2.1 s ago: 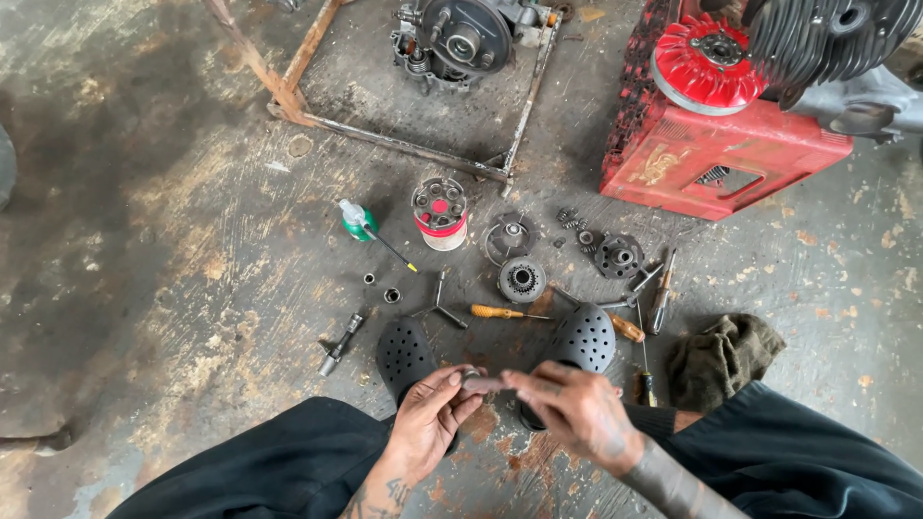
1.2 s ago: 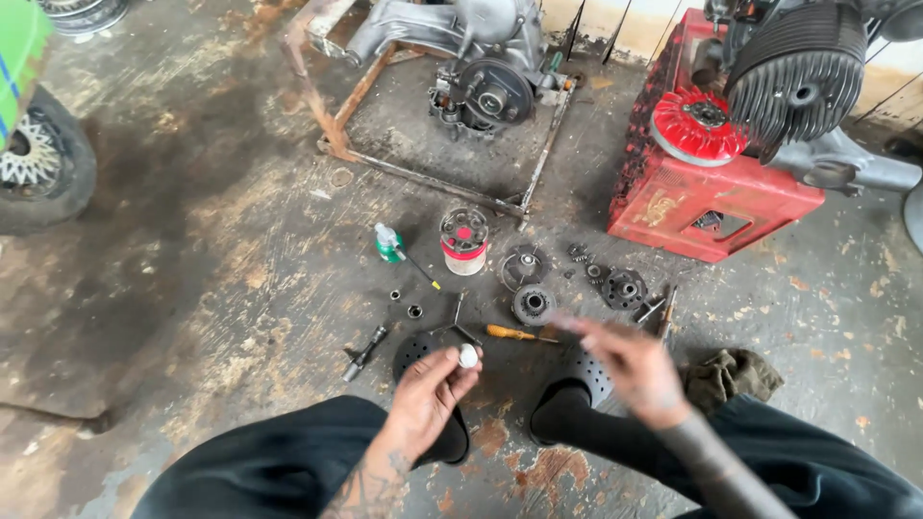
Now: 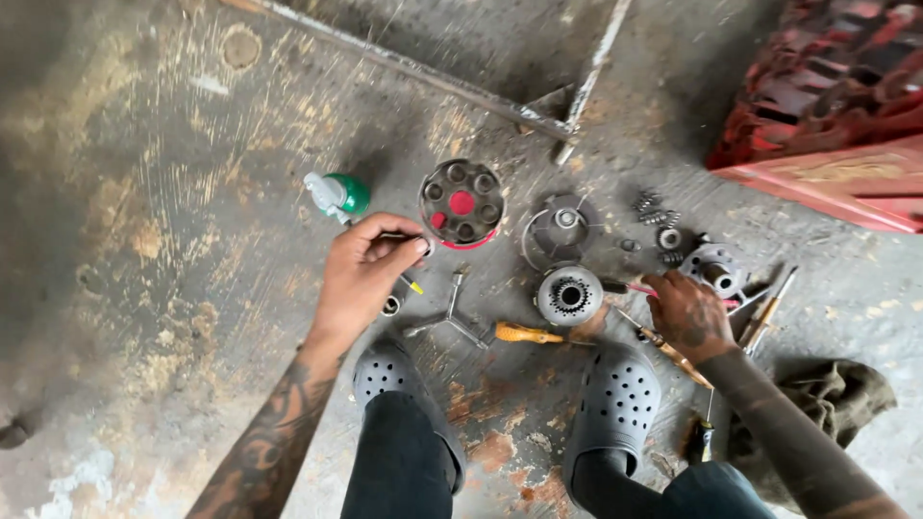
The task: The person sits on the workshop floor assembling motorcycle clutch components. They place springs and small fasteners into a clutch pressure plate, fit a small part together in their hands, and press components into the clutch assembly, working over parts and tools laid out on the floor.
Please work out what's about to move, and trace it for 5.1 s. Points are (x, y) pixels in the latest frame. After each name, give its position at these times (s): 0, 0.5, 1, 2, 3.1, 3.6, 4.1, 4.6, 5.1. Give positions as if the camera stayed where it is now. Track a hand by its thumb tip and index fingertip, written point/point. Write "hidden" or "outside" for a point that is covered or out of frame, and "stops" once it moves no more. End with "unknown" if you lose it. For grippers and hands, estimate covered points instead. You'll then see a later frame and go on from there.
small metal spring cup: (424, 247) (444, 204) (441, 208) hidden (445, 215) (439, 214) (444, 214) (451, 209) (453, 197)
round six-hole clutch housing: (460, 200) (460, 200) (475, 215) (478, 210) (470, 210) (467, 210) (473, 207) (476, 199) (473, 195)
left hand: (425, 248)/(419, 230) (441, 204)/(438, 190) (436, 205)/(433, 185) (430, 214)/(423, 197) (434, 221)/(418, 191) (437, 217)/(426, 195) (436, 216)/(429, 201) (445, 216)/(434, 184) (421, 194)/(417, 173)
right hand: (650, 300)/(648, 280) (459, 197)/(448, 173) (466, 185)/(462, 182) (457, 212)/(458, 201) (452, 237)/(449, 141) (466, 247)/(443, 145) (468, 242)/(442, 160) (472, 236)/(463, 133) (471, 243)/(463, 135)

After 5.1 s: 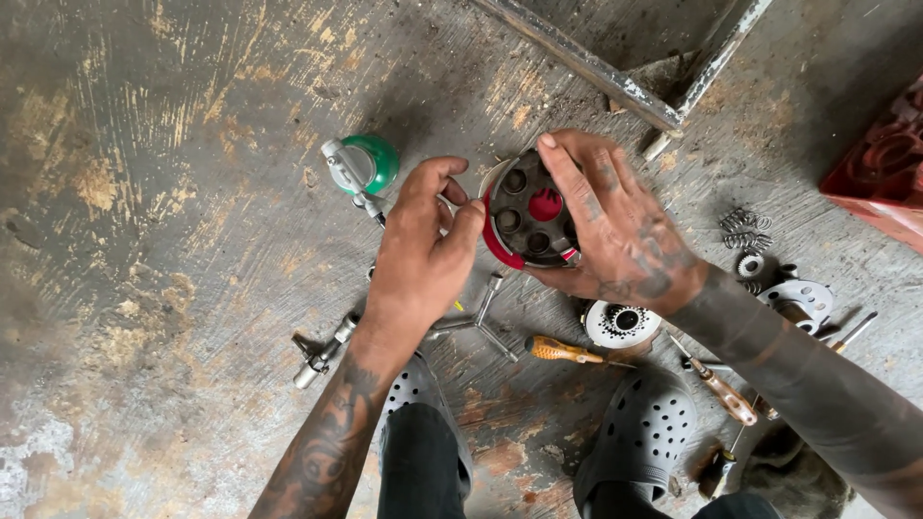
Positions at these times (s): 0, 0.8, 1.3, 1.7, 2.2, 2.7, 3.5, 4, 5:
round six-hole clutch housing: (541, 208) (549, 198) (549, 198) (553, 185) (552, 189) (561, 174) stops
metal coil spring: hidden hidden hidden hidden hidden hidden (754, 217) (623, 282) hidden
left hand: (472, 210)/(467, 170) (484, 216)/(463, 167) (562, 262)/(516, 125) (559, 255)/(589, 111) (558, 256)/(576, 128) (575, 257)/(591, 111) (674, 310)/(690, 257) (601, 297)/(611, 280) (512, 243)/(487, 178)
right hand: (525, 261)/(546, 136) (640, 244)/(749, 88) (743, 220)/(824, 129) (732, 231)/(820, 137) (747, 235)/(834, 143) (849, 219)/outside (756, 236)/(763, 213) (642, 300)/(646, 260) (594, 147)/(577, 109)

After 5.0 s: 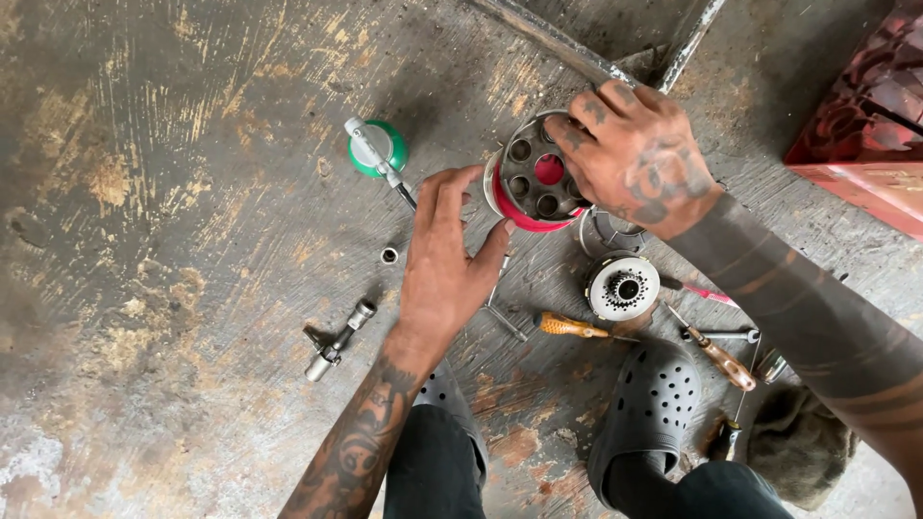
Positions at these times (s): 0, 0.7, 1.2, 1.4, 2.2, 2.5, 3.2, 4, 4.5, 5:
metal coil spring: hidden (710, 182) (692, 177) (675, 161) (570, 158) (568, 158) (584, 166) stops
metal coil spring: hidden hidden hidden hidden hidden hidden (714, 212) (670, 205) (582, 202) (568, 207)
left hand: (505, 231)/(481, 170) (607, 245)/(620, 216) (587, 211)/(601, 199) (536, 198)/(547, 181) (507, 219)/(494, 168) (514, 222)/(503, 168) (579, 245)/(587, 199) (532, 223)/(517, 161) (542, 243)/(518, 160) (535, 248)/(520, 162)
right hand: (569, 145)/(553, 111) (729, 178)/(737, 166) (701, 182)/(704, 178) (684, 171)/(696, 156) (590, 168)/(574, 150) (584, 171)/(569, 148) (741, 202)/(738, 185) (667, 223)/(683, 197) (592, 208)/(576, 187) (587, 219)/(581, 193)

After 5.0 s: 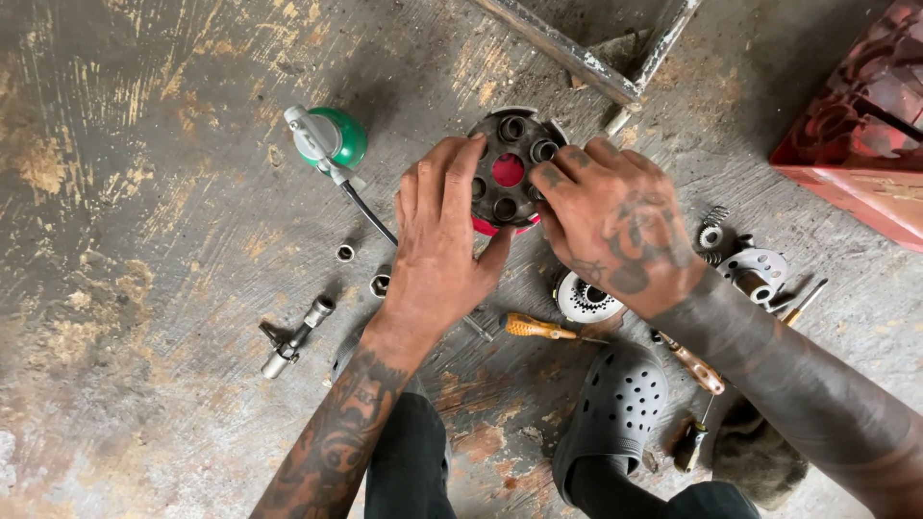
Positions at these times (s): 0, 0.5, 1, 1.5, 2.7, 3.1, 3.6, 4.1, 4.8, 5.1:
metal coil spring: (535, 190) (537, 179) (570, 188) stops
metal coil spring: (715, 215) (715, 215) (715, 215) (714, 207) (516, 221) (517, 221) (532, 217) stops
metal coil spring: (690, 230) (690, 230) (690, 230) (690, 230) (690, 230) (690, 230) (690, 230) (683, 243) (519, 202) (507, 196)
left hand: (501, 233)/(481, 140) (511, 235)/(478, 138) (590, 270)/(599, 218) (527, 221)/(529, 183) (466, 226)/(464, 184) (467, 225)/(466, 184) (514, 248)/(526, 215) (478, 233)/(517, 207) (456, 253)/(470, 190) (454, 253)/(466, 193)
right hand: (557, 204)/(551, 176) (546, 188)/(558, 160) (735, 233)/(743, 220) (711, 213)/(716, 209) (534, 225)/(512, 205) (537, 226)/(514, 208) (686, 188)/(689, 167) (687, 251)/(689, 233) (541, 203)/(522, 182) (525, 199)/(518, 183)

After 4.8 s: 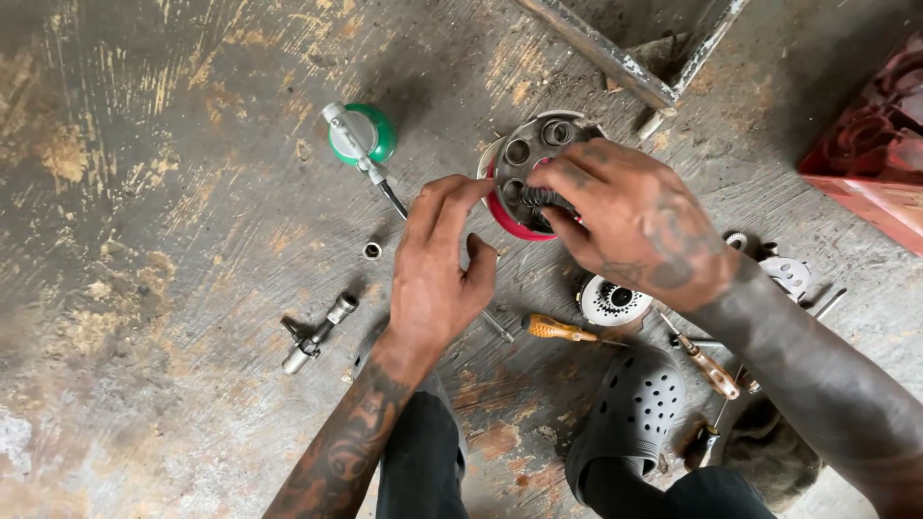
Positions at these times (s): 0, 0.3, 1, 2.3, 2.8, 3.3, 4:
metal coil spring: (538, 196) (526, 189) hidden (520, 189) stops
metal coil spring: hidden hidden hidden (720, 263) (619, 168) (531, 161) (526, 157)
left hand: (470, 247)/(488, 182) (469, 246)/(485, 186) (497, 245)/(490, 178) (536, 278)/(584, 243) (465, 247)/(484, 194) (453, 248)/(470, 195) (456, 253)/(474, 198)
right hand: (560, 198)/(541, 175) (542, 193)/(537, 176) (544, 206)/(524, 184) (716, 267)/(723, 253) (620, 187)/(627, 161) (545, 168)/(543, 139) (551, 252)/(518, 115)

